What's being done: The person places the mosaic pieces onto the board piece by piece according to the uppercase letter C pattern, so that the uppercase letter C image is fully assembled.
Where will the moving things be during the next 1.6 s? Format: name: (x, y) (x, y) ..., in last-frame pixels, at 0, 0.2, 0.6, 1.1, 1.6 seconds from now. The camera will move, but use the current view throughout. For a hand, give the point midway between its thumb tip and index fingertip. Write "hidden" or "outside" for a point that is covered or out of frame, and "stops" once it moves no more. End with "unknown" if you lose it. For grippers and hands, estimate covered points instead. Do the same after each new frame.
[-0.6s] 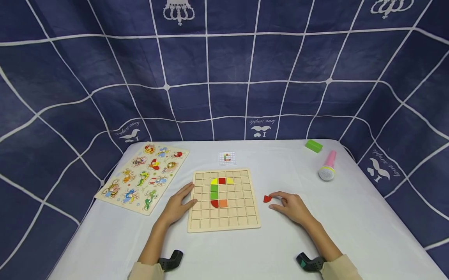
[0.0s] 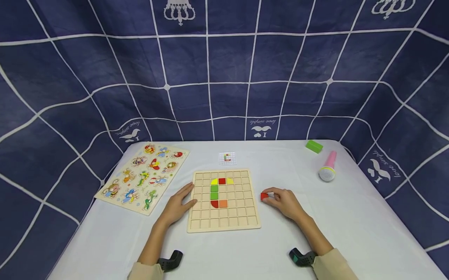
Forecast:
red quarter-circle mosaic piece: (265, 197) (250, 198) (232, 202) stops
right hand: (260, 200) (247, 200) (228, 206) (228, 205) (249, 198)

